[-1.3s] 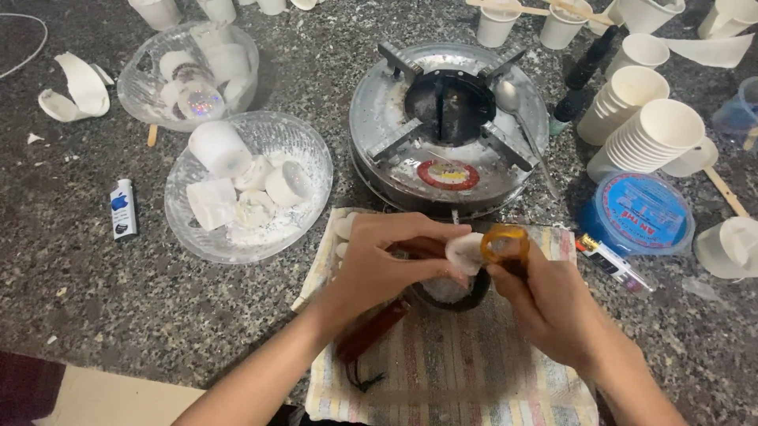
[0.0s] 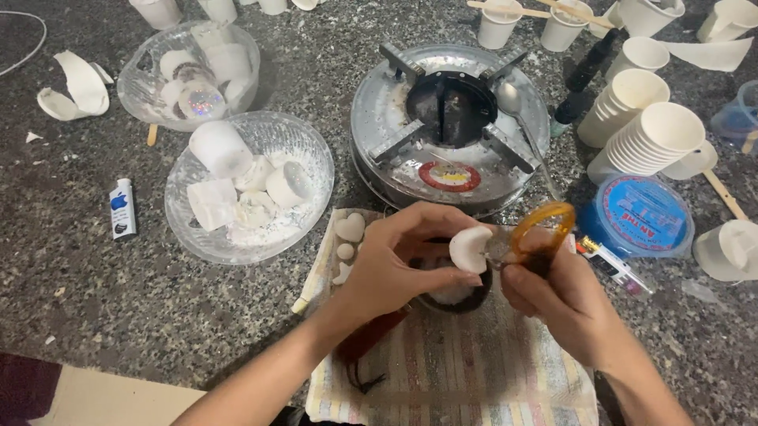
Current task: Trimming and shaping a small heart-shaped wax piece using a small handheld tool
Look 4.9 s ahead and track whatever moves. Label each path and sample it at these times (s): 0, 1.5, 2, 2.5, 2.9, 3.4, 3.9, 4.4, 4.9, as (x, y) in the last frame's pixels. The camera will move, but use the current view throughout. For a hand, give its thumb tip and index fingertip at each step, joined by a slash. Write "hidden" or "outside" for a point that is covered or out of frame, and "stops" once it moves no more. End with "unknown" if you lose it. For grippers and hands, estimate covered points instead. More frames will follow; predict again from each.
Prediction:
orange-handled scissors: (535, 246) (520, 254) (513, 257) stops
left hand: (476, 281)/(471, 227) (470, 269)/(470, 220) (461, 255)/(474, 235) (466, 258)/(471, 222) (462, 252)/(469, 222) (457, 245)/(469, 223) (444, 244)/(472, 228) (444, 240)/(469, 225) (457, 244)/(468, 224)
right hand: (506, 266)/(528, 290) (499, 265)/(500, 271) (495, 269)/(501, 280) (494, 266)/(501, 275) (491, 266)/(500, 275) (491, 265)/(505, 283) stops

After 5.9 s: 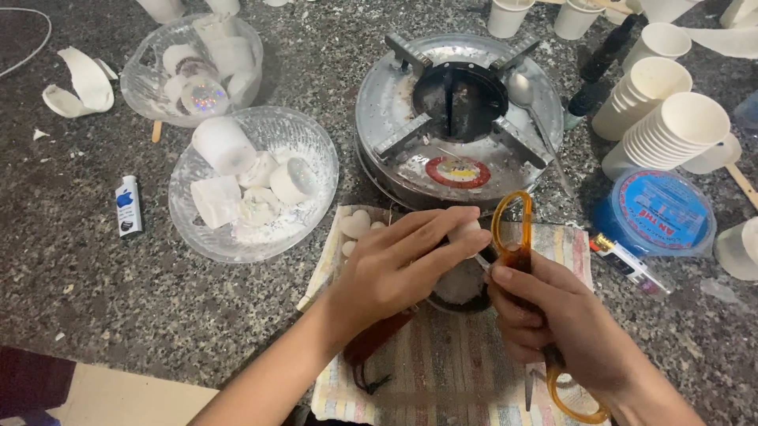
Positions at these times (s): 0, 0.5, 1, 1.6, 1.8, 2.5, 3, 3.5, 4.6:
white crescent-shaped wax piece: (464, 233) (462, 241) (463, 245) (466, 247) (468, 248) (462, 242) (459, 243) stops
left hand: (445, 256)/(480, 235) (460, 245)/(468, 220) (465, 247)/(474, 227) (464, 247)/(475, 227) (462, 249)/(478, 229) (460, 242)/(471, 220) (469, 268)/(473, 221) stops

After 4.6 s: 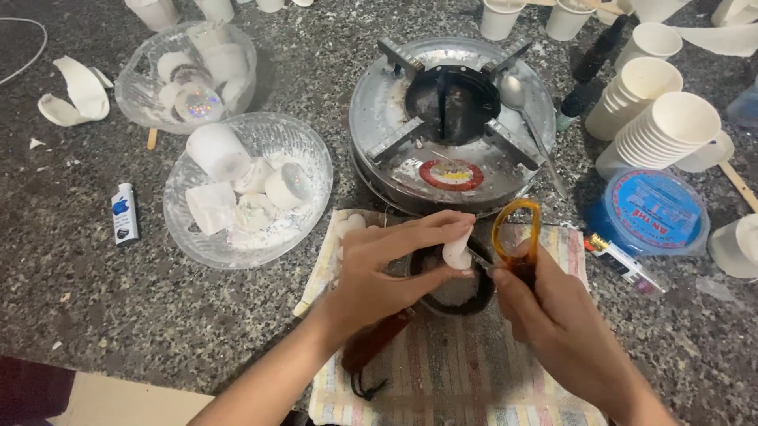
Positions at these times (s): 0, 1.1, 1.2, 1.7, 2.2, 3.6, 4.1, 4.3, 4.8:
orange-handled scissors: (518, 259) (516, 266) (521, 261) (516, 265) (515, 267) (520, 267) (535, 255) (521, 266) (523, 263)
left hand: (465, 270)/(467, 229) (453, 258)/(465, 232) (461, 263)/(468, 229) (462, 270)/(468, 235) (459, 263)/(468, 231) (466, 275)/(478, 228) (463, 270)/(476, 221) (461, 264)/(473, 220) (462, 262)/(475, 224)
right hand: (498, 271)/(508, 291) (494, 280)/(507, 298) (501, 275)/(511, 292) (494, 278)/(505, 296) (495, 280)/(502, 293) (509, 280)/(510, 259) (516, 272)/(526, 252) (509, 278)/(512, 255) (498, 273)/(506, 289)

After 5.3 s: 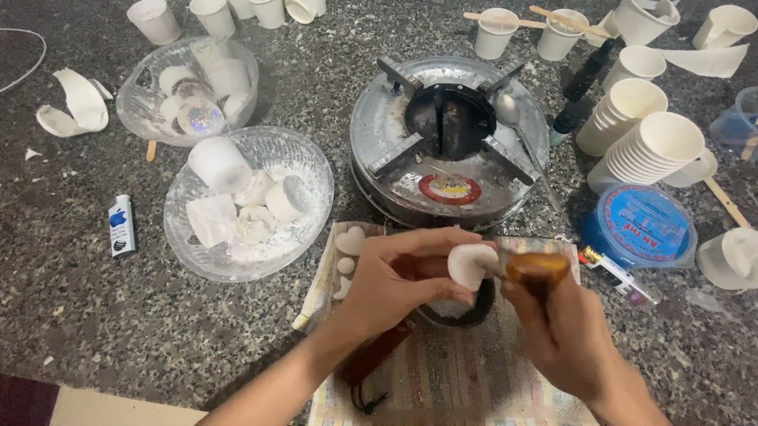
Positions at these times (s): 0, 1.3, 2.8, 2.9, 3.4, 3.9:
orange-handled scissors: (534, 271) (527, 273) (520, 284) (520, 282) (530, 275) (525, 274)
right hand: (514, 288)/(517, 277) (505, 284)/(506, 301) (509, 278)/(512, 302) (510, 281)/(512, 294) (513, 273)/(525, 301) (511, 282)/(504, 274)

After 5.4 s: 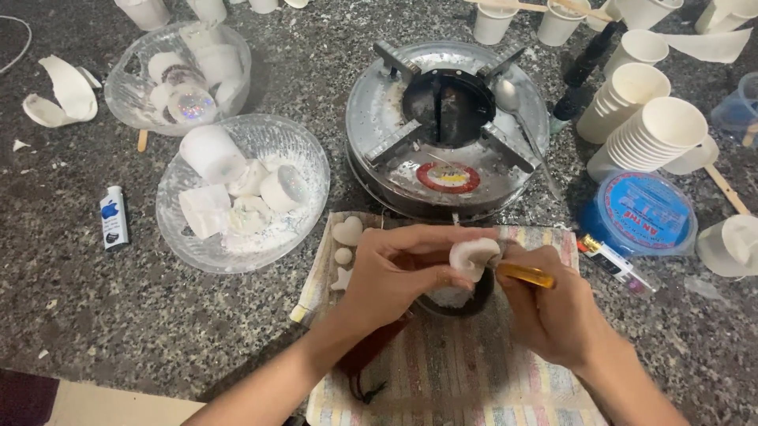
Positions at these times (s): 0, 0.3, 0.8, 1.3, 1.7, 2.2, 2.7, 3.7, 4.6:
orange-handled scissors: (525, 275) (536, 272) (535, 253) (525, 283) (530, 275) (529, 278) (532, 283) (532, 290) (527, 243)
left hand: (475, 281)/(484, 236) (480, 287)/(488, 237) (474, 281)/(474, 230) (483, 297)/(490, 237) (481, 287)/(488, 234) (474, 284)/(489, 237) (477, 285)/(492, 236) (480, 289)/(493, 240) (481, 264)/(472, 234)
right hand: (505, 271)/(516, 300) (514, 277)/(506, 270) (511, 266)/(501, 261) (518, 277)/(520, 252) (515, 271)/(507, 261) (515, 277)/(502, 273) (519, 278)/(509, 267) (519, 287)/(518, 269) (485, 262)/(503, 261)

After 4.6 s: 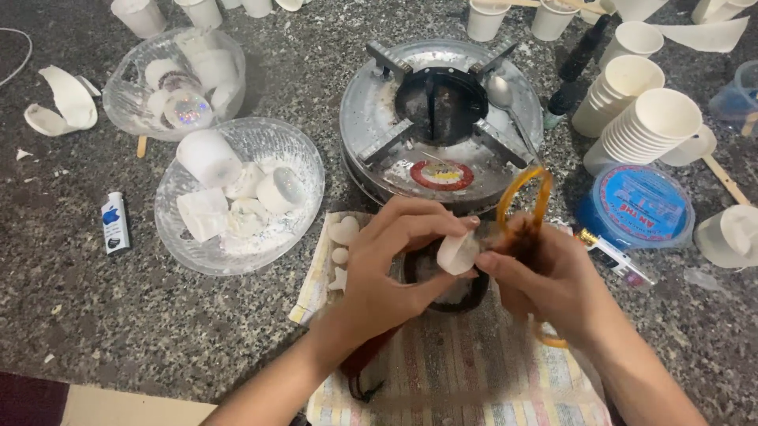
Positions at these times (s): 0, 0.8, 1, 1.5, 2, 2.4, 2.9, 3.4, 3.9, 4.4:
orange-handled scissors: (521, 237) (533, 229) (512, 240) (500, 253) (504, 253) (507, 254) (511, 256) (502, 252) (510, 256) (502, 254)
left hand: (472, 258)/(462, 229) (450, 267)/(450, 227) (453, 269)/(453, 228) (452, 268)/(455, 224) (453, 263)/(450, 221) (453, 257)/(443, 222) (454, 265)/(440, 230) (455, 260)/(442, 229) (461, 265)/(442, 226) (454, 264)/(437, 229)
right hand: (480, 257)/(498, 255) (504, 239)/(495, 240) (500, 259)/(512, 255) (503, 269)/(497, 251) (503, 270)/(507, 248) (495, 271)/(498, 256) (492, 275)/(492, 264) (491, 269)/(494, 259) (494, 276)/(493, 269) (495, 272)/(497, 249)

